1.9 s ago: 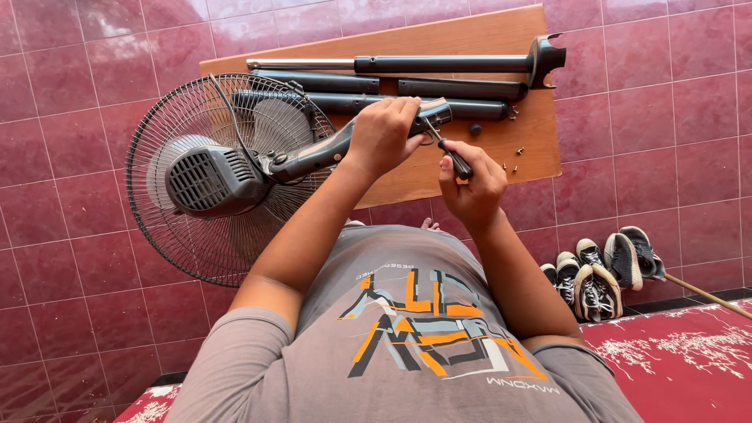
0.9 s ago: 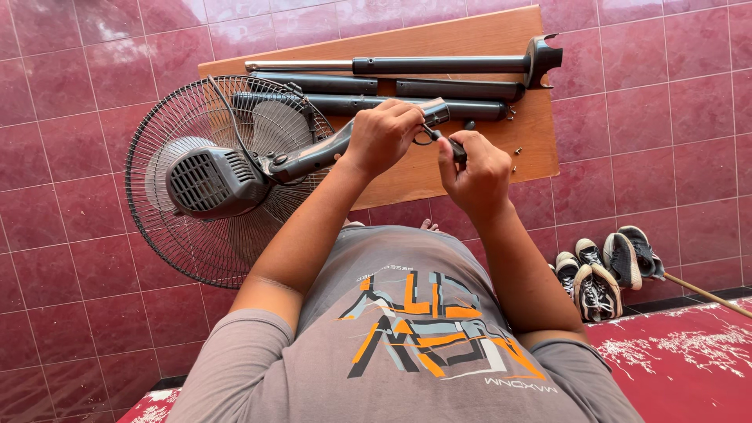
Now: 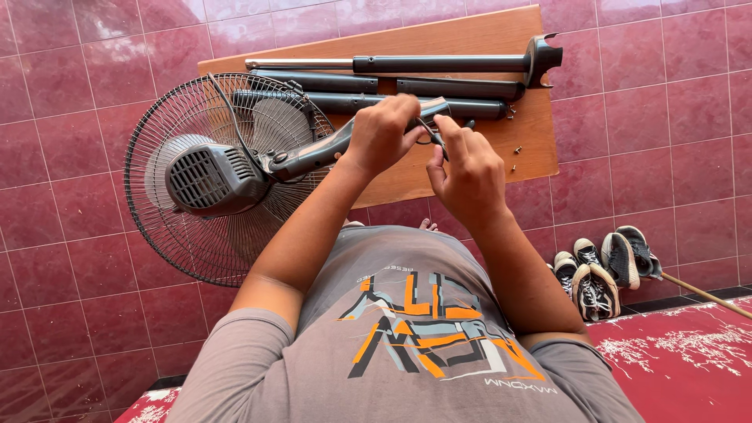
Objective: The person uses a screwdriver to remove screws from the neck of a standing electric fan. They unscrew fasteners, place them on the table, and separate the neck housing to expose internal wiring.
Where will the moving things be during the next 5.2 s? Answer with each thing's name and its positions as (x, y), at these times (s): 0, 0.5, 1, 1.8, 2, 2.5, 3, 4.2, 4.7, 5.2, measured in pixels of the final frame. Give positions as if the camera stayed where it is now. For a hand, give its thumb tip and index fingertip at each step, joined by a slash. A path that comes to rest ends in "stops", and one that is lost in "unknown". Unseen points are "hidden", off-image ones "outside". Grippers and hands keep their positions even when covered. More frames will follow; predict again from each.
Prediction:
black-handled screwdriver: (438, 140) (434, 140) (432, 139) (426, 147) (418, 147) (448, 171) (451, 162) (434, 151) (425, 144) hidden
left hand: (424, 130)/(415, 108) (423, 135)/(408, 113) (420, 134)/(410, 112) (421, 138)/(411, 113) (420, 135)/(411, 108) (398, 142)/(404, 100) stops
right hand: (437, 146)/(440, 115) (435, 148)/(442, 147) (425, 141)/(438, 150) (422, 153)/(431, 152) (419, 157)/(427, 148) (453, 175)/(459, 167) (453, 163)/(457, 160) (437, 162)/(442, 162) (432, 167)/(432, 167) (433, 160)/(422, 141)

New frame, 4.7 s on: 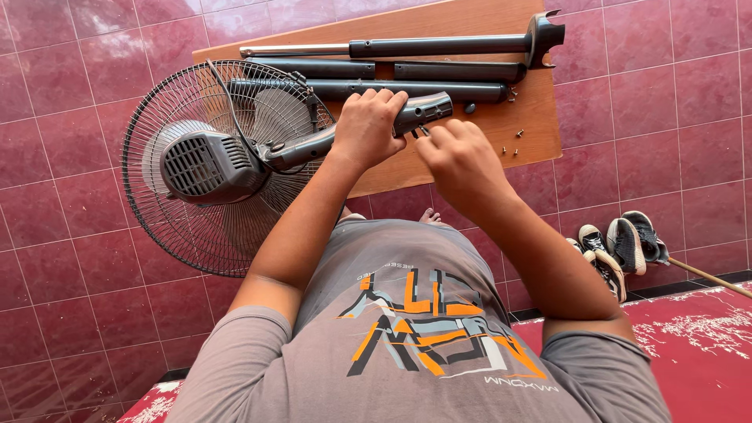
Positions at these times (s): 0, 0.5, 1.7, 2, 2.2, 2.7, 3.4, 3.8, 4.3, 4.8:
black-handled screwdriver: (425, 133) hidden (436, 126) (433, 125) (430, 124) (425, 122) (421, 120) (425, 114) hidden hidden
left hand: (398, 136)/(402, 97) (400, 138)/(402, 100) (419, 121)/(424, 121) (421, 115)/(418, 116) (426, 115)/(423, 107) (409, 122)/(399, 91) (413, 120)/(398, 88) (413, 120)/(397, 90) (415, 115)/(397, 87) (412, 112)/(395, 86)
right hand: (433, 156)/(432, 156) (434, 149)/(422, 129) (427, 139)/(403, 109) (431, 138)/(404, 100) (426, 135)/(432, 107) (428, 137)/(440, 146) (433, 141)/(440, 144) (431, 141)/(444, 144) (426, 133)/(436, 131) (422, 127)/(428, 128)

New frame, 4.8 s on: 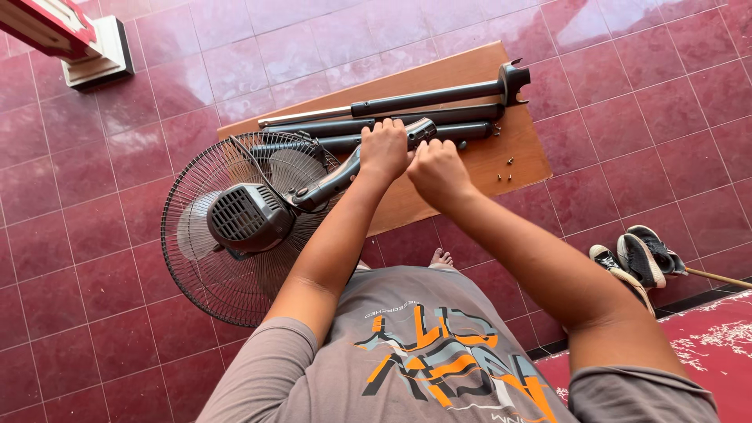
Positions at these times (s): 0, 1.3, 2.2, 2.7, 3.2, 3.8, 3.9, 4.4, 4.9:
grey electric fan head with neck: (282, 209) (290, 196) (287, 202) (283, 197) (280, 198) (282, 206) stops
black-handled screwdriver: hidden (429, 153) (448, 159) (435, 156) (435, 156) (435, 164) (437, 161) (429, 158) (432, 153)
left hand: (414, 150)/(396, 130) (428, 154)/(412, 131) (425, 155)/(407, 132) (423, 157)/(408, 132) (421, 160)/(406, 134) stops
right hand: (425, 162)/(430, 163) (438, 165)/(445, 169) (450, 167)/(454, 169) (447, 171)/(450, 171) (441, 168)/(446, 170) (450, 176)/(455, 177) (450, 174)/(454, 176) (447, 173)/(453, 174) (446, 165)/(450, 167)

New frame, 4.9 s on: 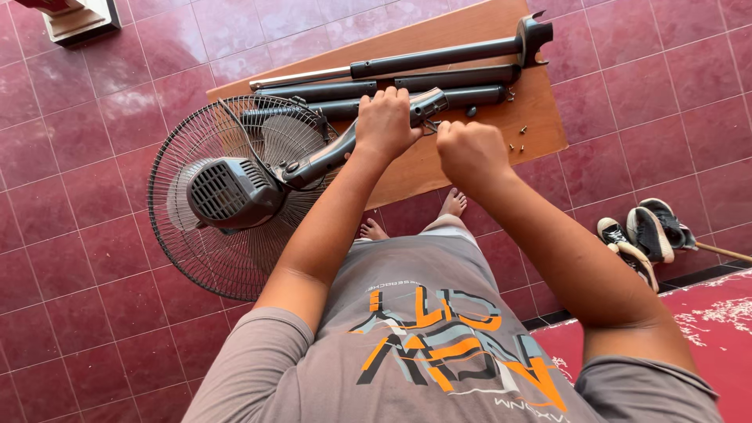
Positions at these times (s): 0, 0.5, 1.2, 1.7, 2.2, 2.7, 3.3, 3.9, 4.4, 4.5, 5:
black-handled screwdriver: (434, 128) (451, 143) (432, 134) (437, 136) (435, 132) (440, 138) (439, 136) (443, 135) (430, 130) stops
right hand: (449, 142)/(454, 143) (452, 146)/(463, 160) (441, 157)/(446, 160) (444, 145)/(453, 152) (453, 148)/(459, 149) (456, 150)/(463, 148) (442, 147)/(453, 154) (446, 143)/(456, 152) (446, 148)/(449, 150) stops

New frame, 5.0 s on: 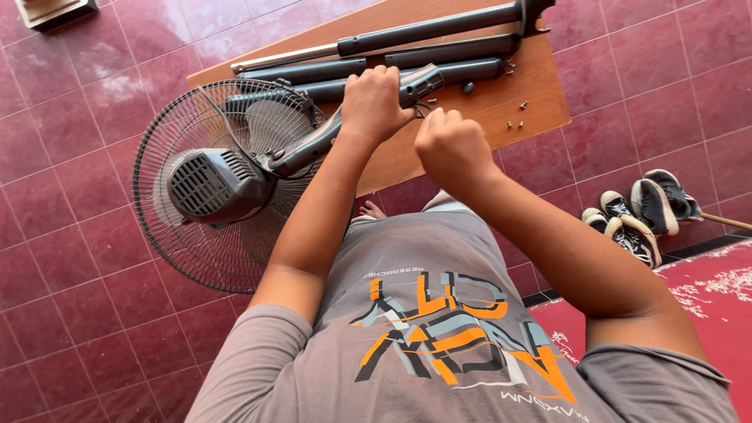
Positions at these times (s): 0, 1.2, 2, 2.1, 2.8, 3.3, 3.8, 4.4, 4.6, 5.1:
black-handled screwdriver: (428, 110) (437, 117) (427, 110) (428, 120) (421, 121) (417, 115) (415, 112) (412, 114) stops
left hand: (411, 109)/(391, 90) (414, 109)/(391, 91) (409, 111)/(390, 90) (409, 110)/(389, 91) (410, 113)/(387, 93) (409, 114)/(386, 95) (409, 116)/(386, 95) (400, 104)/(392, 76) (401, 102)/(409, 91) (403, 109)/(404, 104)
right hand: (436, 131)/(445, 135) (442, 126)/(454, 133) (435, 139)/(440, 131) (434, 137)/(444, 136) (428, 136)/(441, 139) (428, 135)/(438, 133) (427, 130)/(435, 132) (409, 130)/(405, 109) (404, 129)/(397, 109) (406, 131)/(422, 125)

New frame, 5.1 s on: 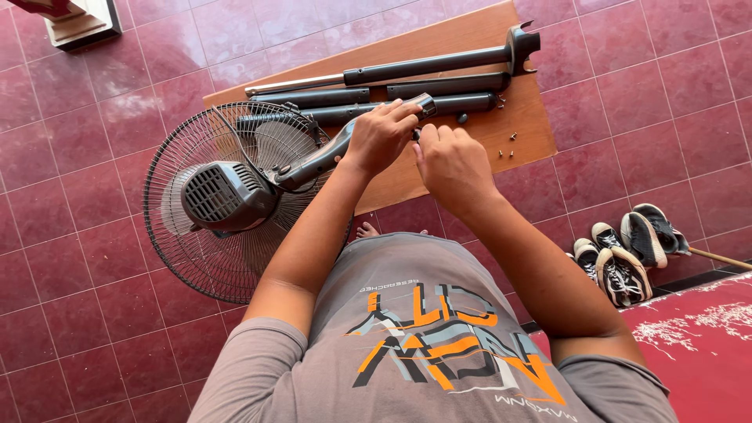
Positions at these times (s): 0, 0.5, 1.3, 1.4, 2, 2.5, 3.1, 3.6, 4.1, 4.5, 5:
black-handled screwdriver: (417, 134) (421, 132) (424, 128) (428, 131) stops
left hand: (410, 128)/(411, 123) (414, 128)/(414, 125) (414, 122)/(412, 118) (413, 125)/(414, 113) (412, 124)/(411, 113) (411, 124)/(409, 120) (413, 123)/(410, 122) (414, 122)/(412, 119) (414, 127)/(413, 123) (413, 127)/(409, 125) (407, 137)/(404, 82)
right hand: (413, 147)/(428, 143) (417, 143)/(430, 136) (424, 141)/(426, 109) (431, 143)/(426, 100) (430, 140)/(432, 96) (428, 145)/(437, 94) (428, 133)/(437, 90) (429, 135)/(434, 93) (426, 135)/(431, 97) (424, 137)/(437, 83) (433, 143)/(439, 88)

